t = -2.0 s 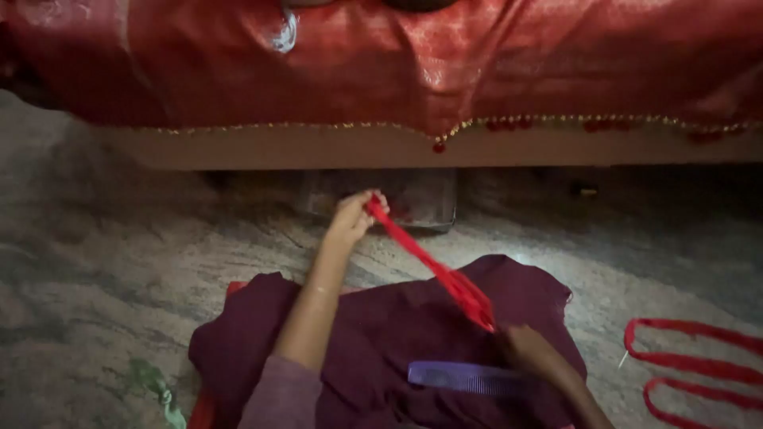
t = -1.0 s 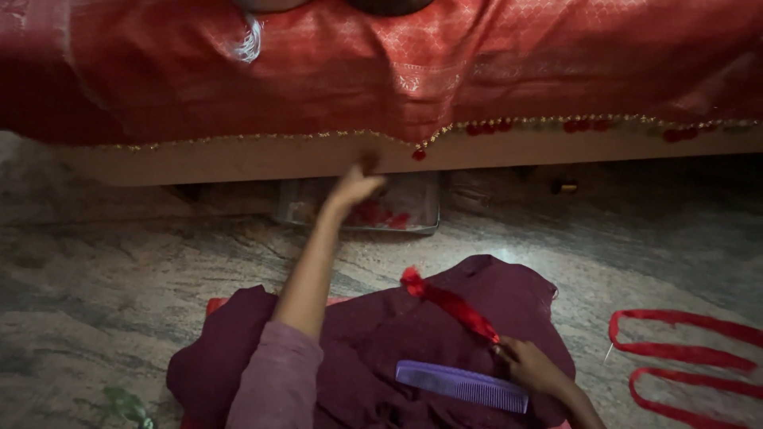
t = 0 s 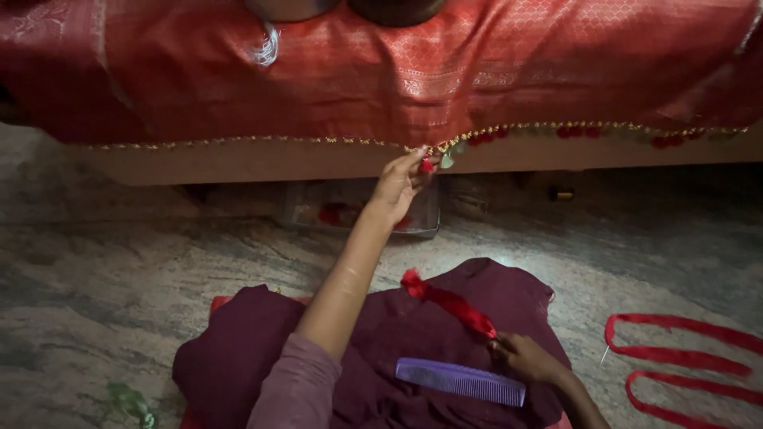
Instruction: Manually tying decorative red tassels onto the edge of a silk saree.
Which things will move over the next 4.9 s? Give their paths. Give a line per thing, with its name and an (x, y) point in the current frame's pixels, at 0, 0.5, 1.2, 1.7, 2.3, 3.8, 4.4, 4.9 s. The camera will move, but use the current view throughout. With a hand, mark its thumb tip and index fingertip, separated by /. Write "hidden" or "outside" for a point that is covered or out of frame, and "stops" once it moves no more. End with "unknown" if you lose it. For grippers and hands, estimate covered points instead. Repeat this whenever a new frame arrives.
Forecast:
red silk saree: (399, 79) (388, 81) (384, 76) (390, 82) (394, 81) (396, 84) (399, 80) (408, 89)
left hand: (420, 151)/(432, 158) (427, 164)/(423, 167) (435, 161)/(435, 159) (412, 149)/(422, 144) (431, 146)/(436, 146) (458, 158)/(460, 158) (454, 145)/(455, 133) (420, 134)/(477, 135)
right hand: (493, 343)/(494, 348) (510, 260)/(516, 246) (576, 126)/(566, 127) (635, 119)/(621, 109) (647, 118)/(632, 105) (657, 118)/(642, 107) (649, 126)/(635, 116) (663, 126)/(648, 113)

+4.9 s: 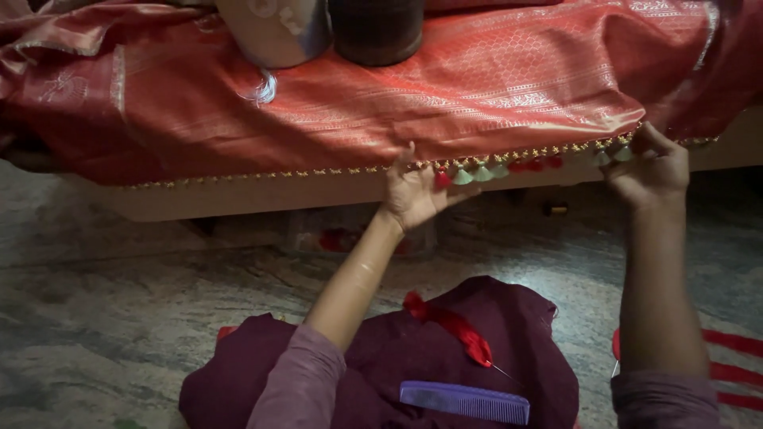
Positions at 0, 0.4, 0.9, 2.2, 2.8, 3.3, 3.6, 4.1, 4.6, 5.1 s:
black-handled scissors: hidden hidden hidden hidden outside outside (528, 290) (497, 212) (504, 207) (499, 327)
left hand: (407, 146)/(465, 144) (411, 154)/(470, 157) (410, 156)/(456, 155) (392, 159)/(439, 157) (423, 162)/(433, 162) (433, 173)/(443, 172) (431, 174)/(443, 172) (426, 171)/(430, 165) (426, 172)/(429, 165) (421, 167)/(428, 167)
right hand: (648, 125)/(633, 112) (668, 118)/(652, 106) (671, 118)/(652, 105) (552, 241)/(550, 244) (511, 405)/(509, 392) outside (528, 325)/(542, 310) (516, 263)/(546, 247) (538, 246)/(567, 248) (548, 397)/(548, 354)

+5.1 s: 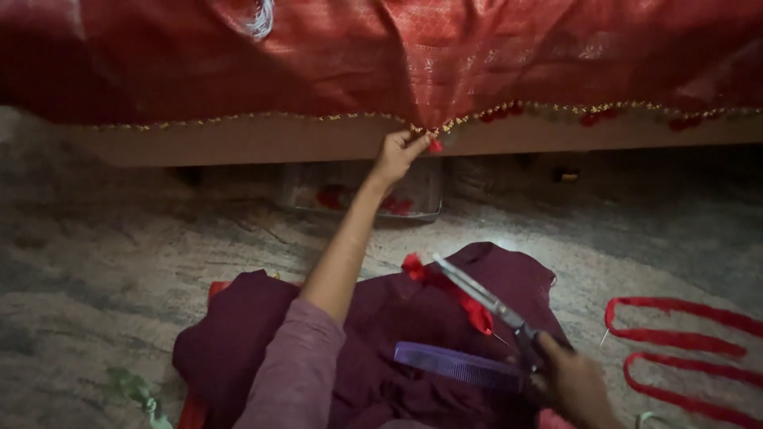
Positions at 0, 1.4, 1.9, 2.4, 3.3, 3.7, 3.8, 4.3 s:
red thread bundle with needle: (453, 292) (453, 292) (453, 292) (455, 275) (451, 198) (438, 188) (439, 191) (437, 175)
black-handled scissors: (505, 315) (464, 408) (440, 389) stops
left hand: (427, 138)/(434, 138) (368, 162)/(364, 160) (434, 134)/(398, 116) (427, 131)/(430, 131) (429, 139)/(424, 141) (429, 142)/(430, 144) stops
right hand: (537, 376)/(540, 336) (502, 421)/(490, 411) (509, 357)/(518, 341) (521, 333)/(520, 321) (437, 166)/(434, 161) (433, 147)/(431, 145) (434, 146)/(432, 143) (442, 133)/(438, 127)

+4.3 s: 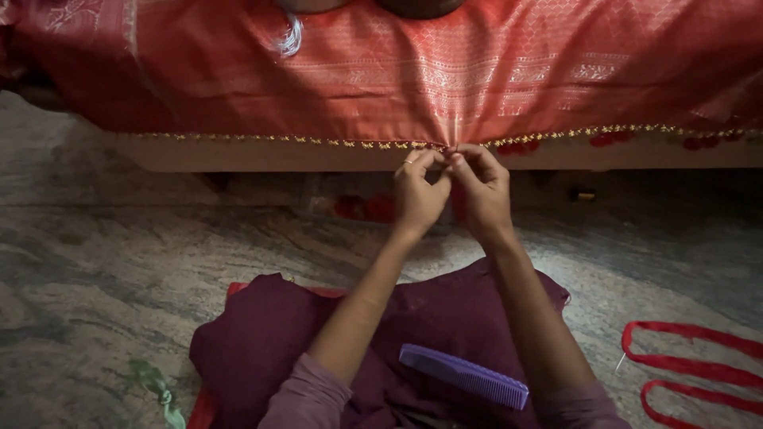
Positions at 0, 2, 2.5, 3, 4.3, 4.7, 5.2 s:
red thread bundle with needle: (458, 200) (486, 66) (498, 60) (548, 202) (447, 185) (457, 214) (448, 178)
left hand: (453, 167)/(448, 163) (455, 151)/(470, 151) (456, 156)/(471, 157) (455, 168)/(459, 136) (440, 172)/(430, 182) (444, 167)/(454, 162) (451, 181)/(452, 178)

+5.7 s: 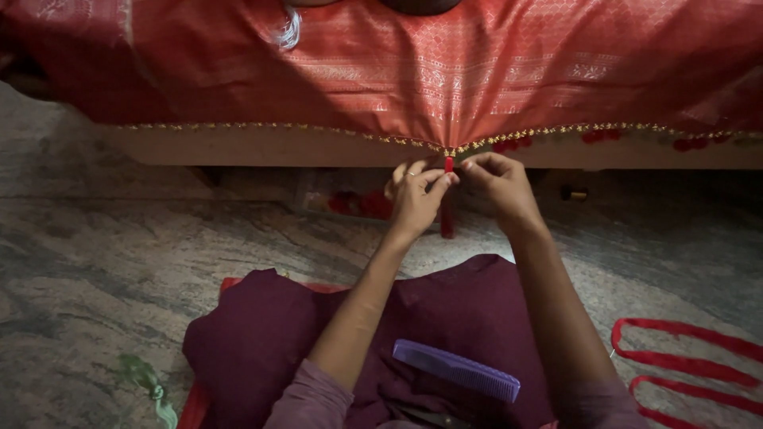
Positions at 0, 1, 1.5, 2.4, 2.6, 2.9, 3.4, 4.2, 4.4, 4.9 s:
red thread bundle with needle: (447, 205) (465, 213) (482, 214) (467, 209) (455, 215) (450, 188) (456, 218) (446, 207) (447, 206) (442, 199)
purple comb: (457, 369) (457, 369) (457, 369) (457, 369) (457, 369) (457, 369) (457, 369) (444, 378) (453, 321) (532, 168)
red silk saree: (408, 74) (426, 77) (425, 77) (419, 72) (420, 71) (421, 77) (420, 79) (423, 72) stops
left hand: (451, 179)/(450, 178) (446, 161)/(472, 161) (447, 167)/(466, 170) (446, 178)/(457, 176) (449, 181)/(463, 179) (446, 182)/(461, 182) (435, 169)/(437, 168) (450, 157)/(462, 163) stops
right hand: (465, 163)/(460, 164) (477, 189)/(453, 199) (496, 194)/(470, 212) (475, 229)/(463, 239) (454, 236)/(446, 247) (473, 188)/(464, 179) (454, 178)/(443, 185) (455, 370)/(455, 358) (473, 321)/(465, 315) (525, 163)/(504, 161)

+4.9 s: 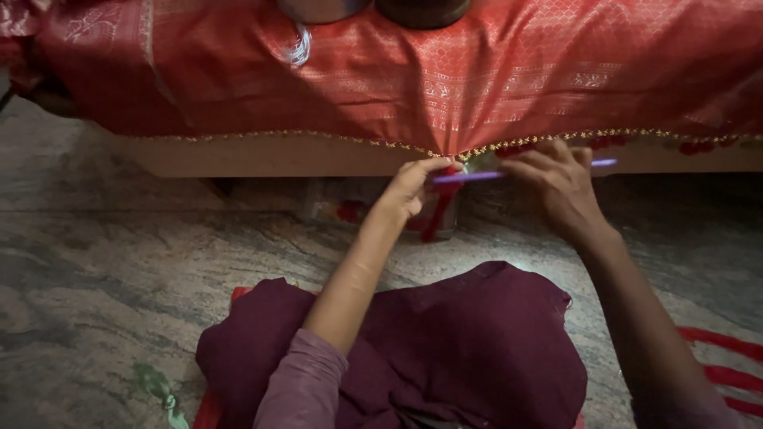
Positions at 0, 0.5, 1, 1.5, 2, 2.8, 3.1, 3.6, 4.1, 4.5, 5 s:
red thread bundle with needle: (441, 203) (450, 199) (445, 204) (455, 203) (447, 218) (443, 207) (443, 217) (444, 204) (441, 209) (444, 193) (443, 210)
purple comb: (522, 170) (525, 190) (523, 206) (540, 203) (531, 221) (462, 379) stops
left hand: (447, 160)/(456, 164) (447, 158)/(457, 162) (449, 157)/(459, 162) (459, 166)/(465, 161) (452, 166)/(464, 170) (450, 176)/(459, 180) (449, 183)/(457, 188) (445, 167)/(458, 166) (444, 154)/(458, 157) stops
right hand: (520, 167)/(500, 164) (526, 192)/(506, 182) (525, 211)/(515, 205) (519, 190)/(503, 183) (513, 212)/(495, 202) (484, 322)/(477, 317) (456, 164)/(444, 164) (450, 182)/(440, 190) (471, 186)/(468, 173) (463, 164)/(460, 153) (452, 168)/(457, 161)

